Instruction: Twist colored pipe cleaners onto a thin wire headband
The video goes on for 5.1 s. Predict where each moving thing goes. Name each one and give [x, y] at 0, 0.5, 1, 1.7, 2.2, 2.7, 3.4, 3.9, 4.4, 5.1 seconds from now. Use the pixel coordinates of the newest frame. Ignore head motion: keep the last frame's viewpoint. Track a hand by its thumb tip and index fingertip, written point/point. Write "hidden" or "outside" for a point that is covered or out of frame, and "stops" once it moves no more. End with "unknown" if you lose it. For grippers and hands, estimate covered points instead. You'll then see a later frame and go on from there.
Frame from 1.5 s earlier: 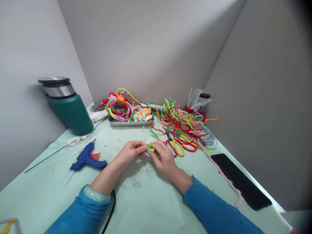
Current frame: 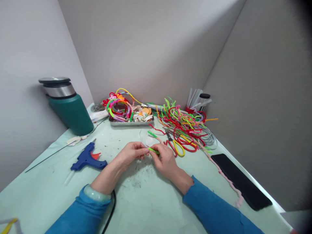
thin wire headband: [142, 129] [142, 128] [144, 128] [146, 127] [146, 125] [143, 126] [143, 124] [143, 124] [146, 124] [143, 126]
right hand: [152, 152]/[151, 152] [152, 151]/[152, 154] [152, 151]/[152, 155] [152, 152]/[151, 155] [151, 152]/[152, 157] [151, 152]/[151, 158] [148, 156]/[149, 160] [149, 155]/[150, 160] [151, 153]/[152, 159] [153, 152]/[152, 157]

